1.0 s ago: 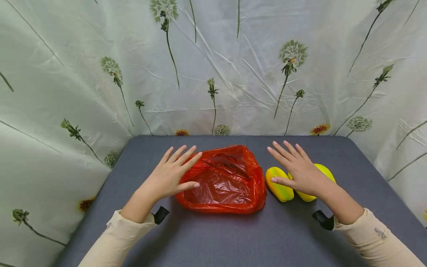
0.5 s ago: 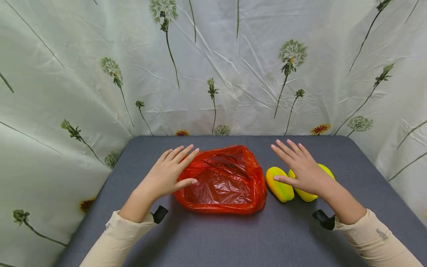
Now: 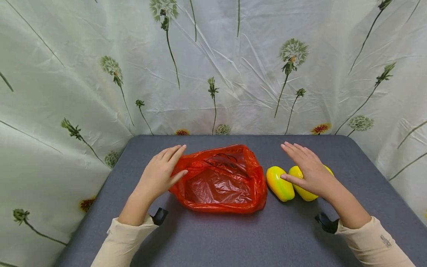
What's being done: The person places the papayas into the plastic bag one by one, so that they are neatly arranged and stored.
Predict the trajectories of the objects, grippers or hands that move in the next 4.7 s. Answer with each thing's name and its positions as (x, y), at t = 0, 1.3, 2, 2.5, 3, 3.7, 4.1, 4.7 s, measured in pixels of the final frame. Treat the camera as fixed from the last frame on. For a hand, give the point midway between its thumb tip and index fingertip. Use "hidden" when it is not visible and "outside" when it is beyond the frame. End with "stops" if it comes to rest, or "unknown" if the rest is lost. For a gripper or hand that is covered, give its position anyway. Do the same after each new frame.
yellow papaya: (328, 173) (328, 173) (322, 179) (326, 175) (323, 166) (301, 159) (277, 158) (237, 164)
left hand: (184, 161) (169, 161) stops
right hand: (281, 162) (328, 167) (326, 174) (331, 170) (326, 163) (305, 159) (280, 158) (237, 164)

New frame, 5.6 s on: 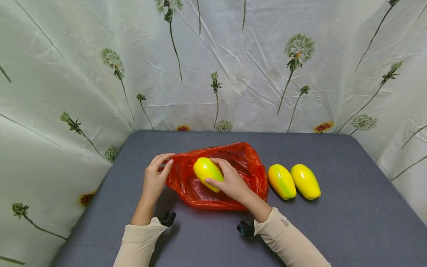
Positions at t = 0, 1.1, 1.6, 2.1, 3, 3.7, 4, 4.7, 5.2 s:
yellow papaya: (209, 174) (200, 179) stops
right hand: (204, 170) (198, 173) (199, 169) (199, 166) (219, 162) (255, 159) (269, 159) (299, 162) (303, 168)

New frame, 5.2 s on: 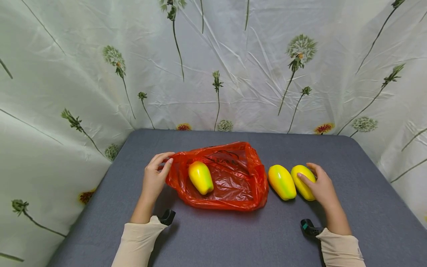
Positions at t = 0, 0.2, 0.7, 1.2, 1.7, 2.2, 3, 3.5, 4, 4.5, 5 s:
yellow papaya: (305, 182) (305, 182) (307, 180) (309, 175) (306, 169) (293, 167) (250, 166) (226, 168) (219, 171) (215, 176) (215, 176)
right hand: (303, 168) (303, 170) (307, 168) (310, 163) (308, 159) (297, 157) (249, 156) (224, 157) (215, 159) (211, 165) (211, 167)

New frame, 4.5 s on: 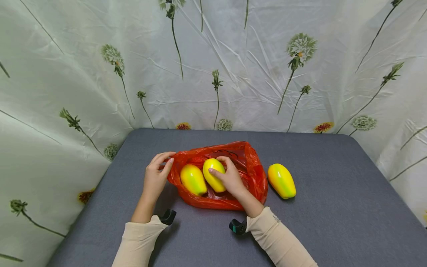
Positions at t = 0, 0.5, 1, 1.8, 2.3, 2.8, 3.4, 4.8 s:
yellow papaya: (282, 181) (282, 181) (282, 181) (282, 181) (282, 181) (282, 181) (281, 181) (285, 173)
right hand: (211, 164) (211, 166) (210, 162) (228, 160) (260, 156) (280, 160) (285, 169) (291, 163)

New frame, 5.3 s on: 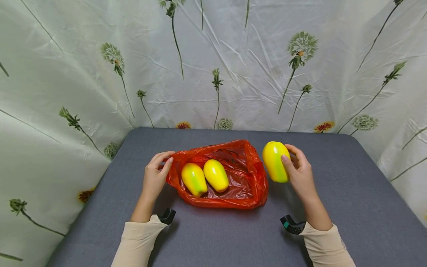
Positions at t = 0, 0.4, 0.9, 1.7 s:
yellow papaya: (277, 162) (260, 155) (232, 161) (232, 168)
right hand: (283, 151) (265, 144) (234, 149) (232, 157)

